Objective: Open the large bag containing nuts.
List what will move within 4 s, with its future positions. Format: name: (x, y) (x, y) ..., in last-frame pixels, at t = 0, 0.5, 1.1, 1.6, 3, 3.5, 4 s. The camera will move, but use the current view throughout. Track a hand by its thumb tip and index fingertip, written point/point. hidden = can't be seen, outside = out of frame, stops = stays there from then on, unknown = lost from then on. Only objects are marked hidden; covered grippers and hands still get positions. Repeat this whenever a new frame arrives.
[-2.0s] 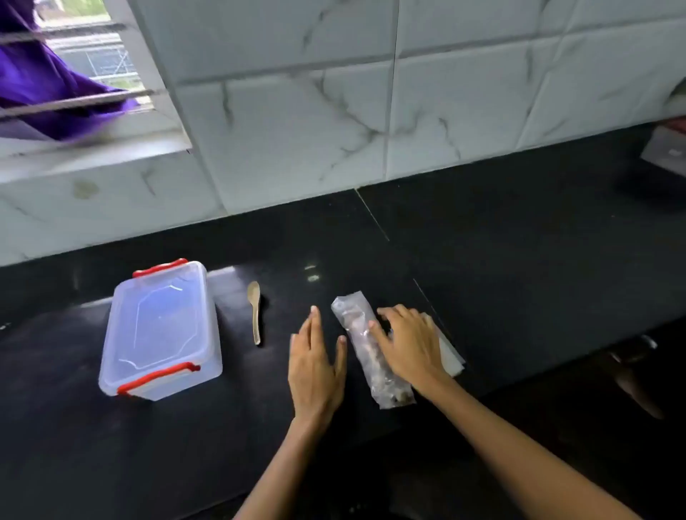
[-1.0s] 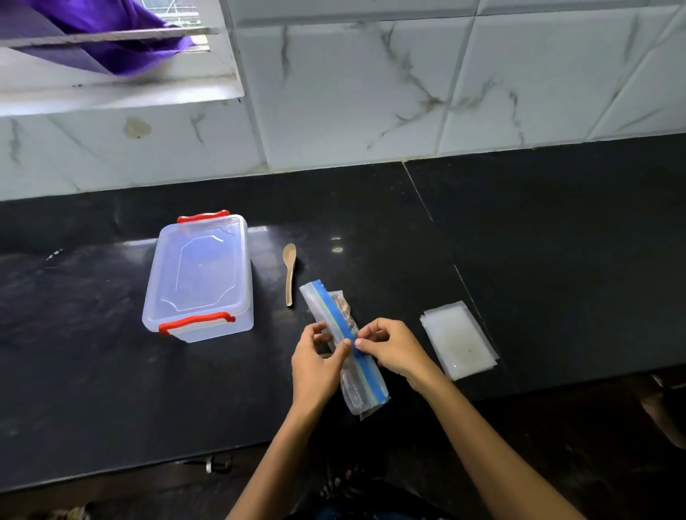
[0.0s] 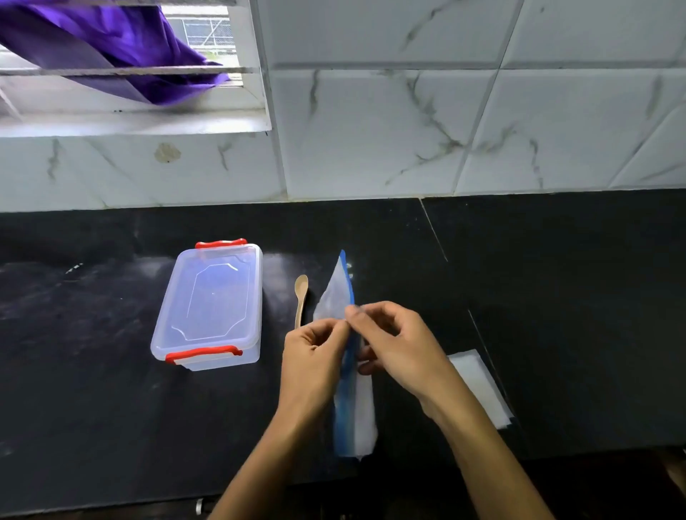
large zip bag of nuts with blue seal: (348, 370) (354, 375) (346, 368) (346, 366) (363, 356) (358, 351) (357, 343)
left hand: (350, 314)/(367, 333) (358, 311)/(361, 323) (348, 280)/(350, 283) (352, 281)/(357, 288) (336, 304)/(333, 322) (333, 324)/(332, 346) (331, 352)/(311, 329)
right hand: (350, 302)/(347, 311) (353, 293)/(348, 308) (354, 280)/(337, 294) (340, 299)/(343, 286) (378, 296)/(377, 290) (374, 330)/(352, 308) (391, 350)/(371, 287)

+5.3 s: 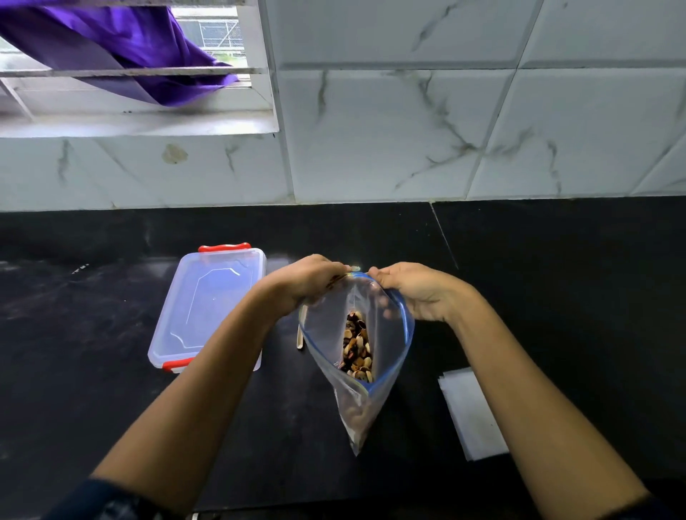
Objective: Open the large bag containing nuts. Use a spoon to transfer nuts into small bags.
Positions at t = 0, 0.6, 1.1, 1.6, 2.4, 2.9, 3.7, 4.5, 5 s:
large zip bag of nuts with blue seal: (357, 352) (365, 349) (358, 345) (357, 349) (358, 353) (356, 353) (346, 358) (350, 374) (363, 376)
left hand: (349, 269)/(347, 290) (324, 298)/(331, 306) (341, 282)/(344, 299) (323, 317)/(325, 335) (334, 364)/(339, 368) (359, 389)/(354, 397) (359, 399)/(369, 398) (344, 383)/(317, 376) (325, 308)/(317, 305)
right hand: (367, 272)/(359, 292) (392, 293)/(377, 289) (378, 284)/(371, 301) (392, 325)/(391, 327) (399, 335)/(389, 343) (374, 378)/(380, 387) (371, 411)/(366, 397) (387, 379)/(400, 371) (393, 308)/(389, 307)

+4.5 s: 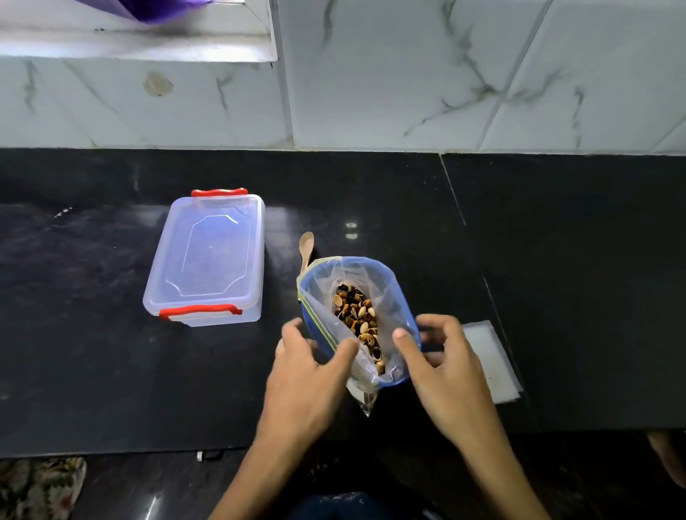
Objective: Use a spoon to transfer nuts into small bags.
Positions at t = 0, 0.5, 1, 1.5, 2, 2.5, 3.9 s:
large zip bag of nuts with blue seal: (357, 325) (369, 328) (372, 317) (381, 318) (379, 312) (374, 318) (372, 316)
left hand: (351, 334)/(322, 327) (331, 257)/(322, 255) (351, 246)/(350, 269) (334, 268)/(323, 287) (337, 300)/(349, 293) (346, 254)/(352, 278) (351, 331)/(339, 333)
right hand: (396, 331)/(409, 324) (402, 260)/(398, 259) (382, 244)/(387, 270) (398, 267)/(397, 289) (402, 284)/(382, 286) (391, 274)/(401, 274) (396, 349)/(389, 340)

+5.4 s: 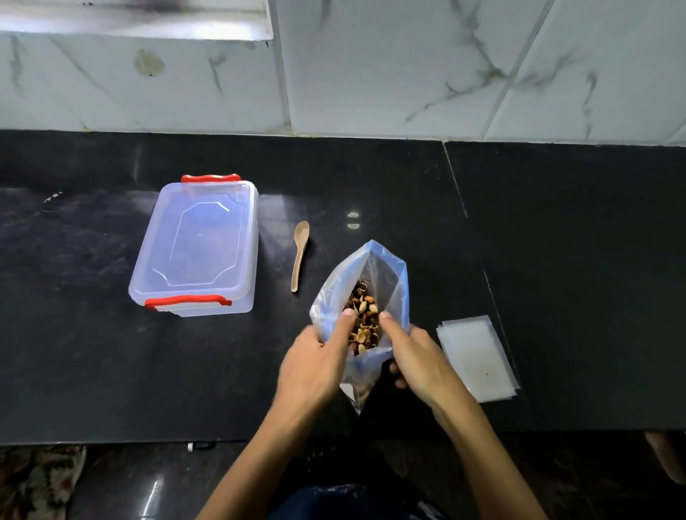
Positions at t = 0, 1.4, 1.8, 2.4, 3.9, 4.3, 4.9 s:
left hand: (350, 303)/(340, 340) (354, 242)/(349, 237) (347, 245)/(359, 268) (320, 274)/(331, 285) (336, 313)/(346, 312) (366, 337)/(369, 337) (363, 310)/(387, 321)
right hand: (378, 308)/(381, 334) (367, 241)/(369, 246) (375, 252)/(377, 282) (401, 285)/(386, 287) (406, 329)/(404, 322) (389, 329)/(383, 332) (404, 292)/(356, 316)

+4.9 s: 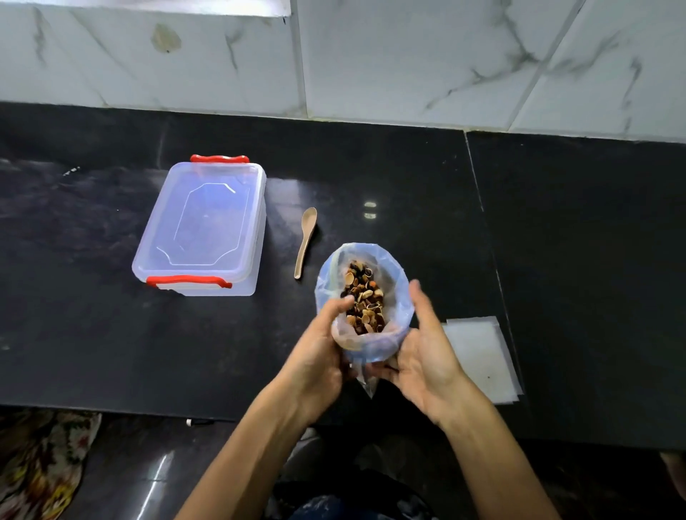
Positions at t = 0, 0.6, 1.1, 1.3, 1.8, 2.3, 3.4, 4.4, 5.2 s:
large zip bag of nuts with blue seal: (364, 307) (357, 312) (365, 313) (365, 311) (364, 310) (367, 310) (364, 307) (364, 308) (373, 319)
left hand: (361, 303)/(387, 315) (320, 295)/(329, 310) (358, 281)/(327, 290) (327, 270)/(327, 279) (359, 248)/(355, 262) (350, 257)/(356, 281) (343, 326)/(343, 332) (347, 346)/(360, 338) (343, 307)/(319, 308)
right hand: (406, 287)/(355, 308) (410, 297)/(404, 309) (397, 269)/(403, 272) (401, 270)/(401, 259) (389, 248)/(385, 262) (390, 259)/(380, 278) (391, 317)/(390, 328) (394, 347)/(378, 328) (409, 311)/(415, 312)

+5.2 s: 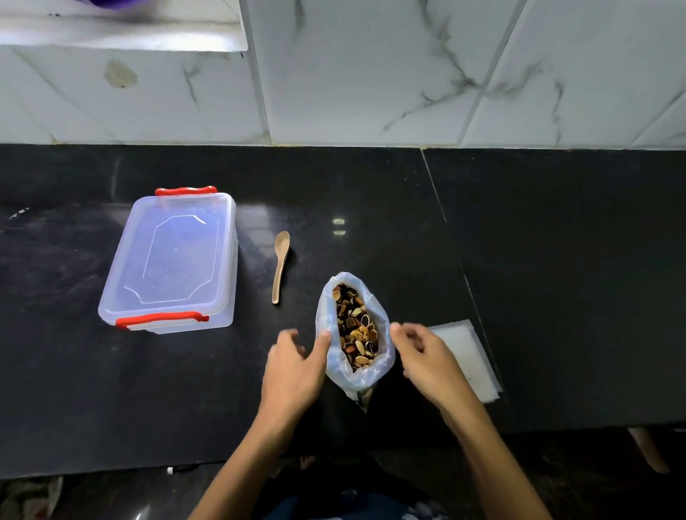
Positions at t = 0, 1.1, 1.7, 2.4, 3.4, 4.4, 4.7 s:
large zip bag of nuts with blue seal: (355, 336) (379, 361) stops
small wooden spoon: (280, 265) (280, 265) (309, 234) (433, 350) stops
small clear zip bag: hidden hidden hidden hidden (507, 321) (314, 306) (307, 299)
left hand: (325, 327)/(300, 330) (267, 301)/(249, 270) (244, 289)/(222, 256) (314, 306)/(303, 272) (317, 305)/(307, 272) (293, 286)/(262, 269) (318, 294)/(322, 304)
right hand: (389, 323)/(394, 324) (323, 266)/(321, 267) (318, 251)/(322, 258) (448, 326)/(448, 327) (514, 317)/(519, 327) (316, 293)/(319, 293) (306, 306)/(316, 311)

